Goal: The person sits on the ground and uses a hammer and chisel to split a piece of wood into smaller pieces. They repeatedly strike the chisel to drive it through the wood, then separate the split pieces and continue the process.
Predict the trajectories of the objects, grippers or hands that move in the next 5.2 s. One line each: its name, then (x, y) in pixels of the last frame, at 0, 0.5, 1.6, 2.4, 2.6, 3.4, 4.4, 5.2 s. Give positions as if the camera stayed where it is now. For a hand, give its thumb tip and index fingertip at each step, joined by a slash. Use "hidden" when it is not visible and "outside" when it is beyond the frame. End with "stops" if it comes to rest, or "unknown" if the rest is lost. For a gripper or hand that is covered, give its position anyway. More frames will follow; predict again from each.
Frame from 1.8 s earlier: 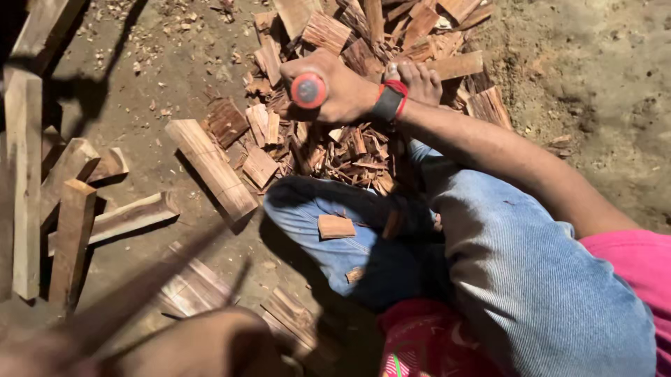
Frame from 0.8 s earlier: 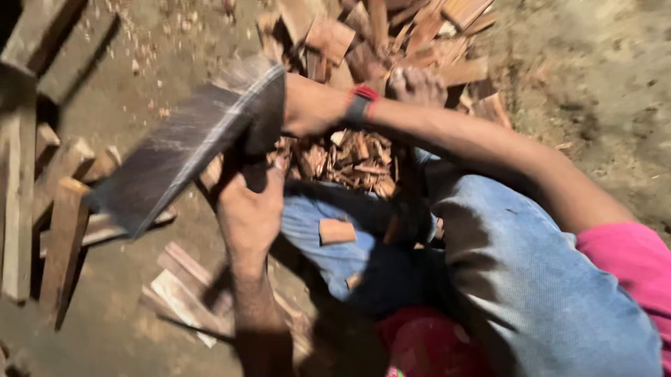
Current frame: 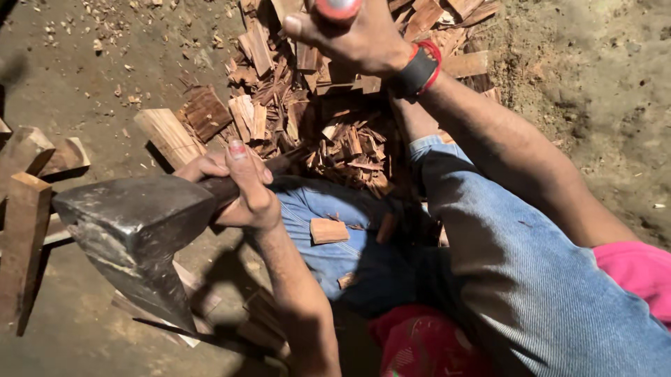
steel adze-style hammer with wooden handle: (163, 215) (150, 212) (150, 215) (110, 300) (240, 136) (186, 138) (82, 245) (248, 141)
chisel with red-capped handle: (335, 16) (350, 14) (342, 39) (324, 79) (326, 83) (322, 86) (316, 58) (316, 103)
left hand: (230, 152)/(217, 169) (222, 147)/(212, 165) (232, 159)/(205, 160) (170, 288)/(148, 238) (278, 169)/(265, 154) (260, 165)/(237, 138) (217, 210)/(200, 197) (280, 160)/(276, 162)
right hand: (295, 29)/(320, 23) (307, 24)/(336, 38) (305, 64)/(325, 53) (332, 109)/(303, 52) (324, 98)/(304, 59) (320, 110)/(301, 74) (278, 87)/(314, 73) (308, 118)/(298, 106)

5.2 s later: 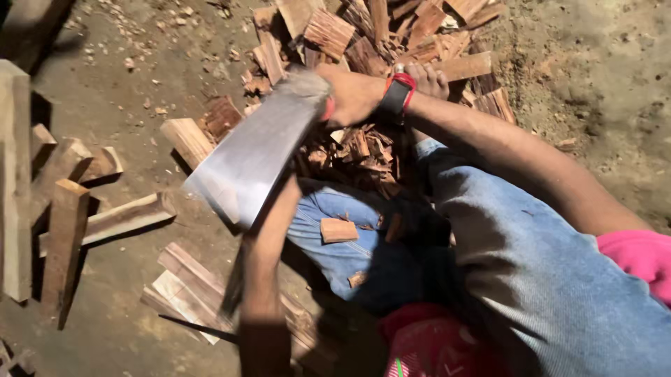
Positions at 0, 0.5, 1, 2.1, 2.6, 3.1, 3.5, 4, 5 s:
steel adze-style hammer with wooden handle: (262, 147) (213, 159) (267, 159) (193, 209) (193, 234) (205, 239) (211, 245) (215, 252) (106, 228)
chisel with red-capped handle: (327, 109) (309, 42) (344, 108) (479, 22) (451, 41) (397, 41) (333, 41) (324, 51) outside
short wooden plank workpiece: (451, 69) (451, 69) (451, 69) (416, 79) (385, 66) (427, 64) stops
left hand: (292, 164)/(289, 166) (283, 179)/(273, 177) (293, 169)/(278, 152) (256, 155)/(236, 163) (242, 169)/(227, 183) (254, 170)/(239, 181) (256, 175)/(240, 187) (267, 182)/(249, 190) (223, 188)/(203, 180)
right hand: (319, 123)/(310, 112) (288, 62)/(307, 42) (325, 114)/(309, 87) (395, 80)/(402, 60) (388, 56)/(373, 24) unknown

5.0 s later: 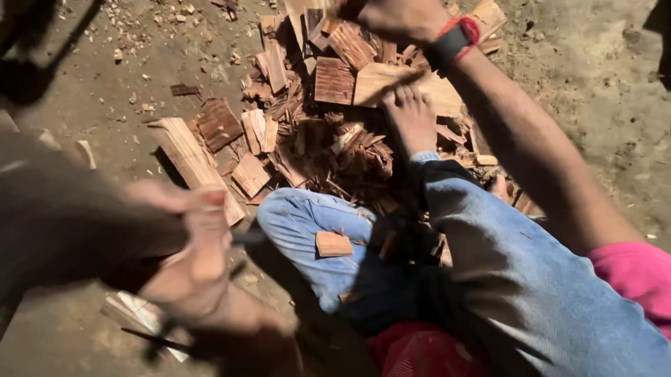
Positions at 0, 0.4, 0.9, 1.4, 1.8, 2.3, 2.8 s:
steel adze-style hammer with wooden handle: (89, 230) (181, 205) (193, 240) (197, 252) (198, 263) (206, 267) (212, 269)
chisel with red-capped handle: (351, 10) (454, 60) (463, 42) (423, 50) (349, 12) (340, 35) (334, 41)
short wooden plank workpiece: (390, 86) (380, 89) (374, 98) (398, 100) (384, 108) stops
left hand: (223, 194)/(202, 184) (252, 150)/(230, 156) (255, 172)/(237, 182) (255, 178)/(238, 189) (256, 182)/(239, 193) (258, 185)/(242, 196) (264, 185)/(247, 196)
right hand: (357, 20)/(370, 20) (381, 69)/(386, 65) (392, 84)/(380, 77) (362, 97)/(340, 95) (307, 50)/(322, 37) (306, 64)/(319, 37) (305, 73)/(325, 53)

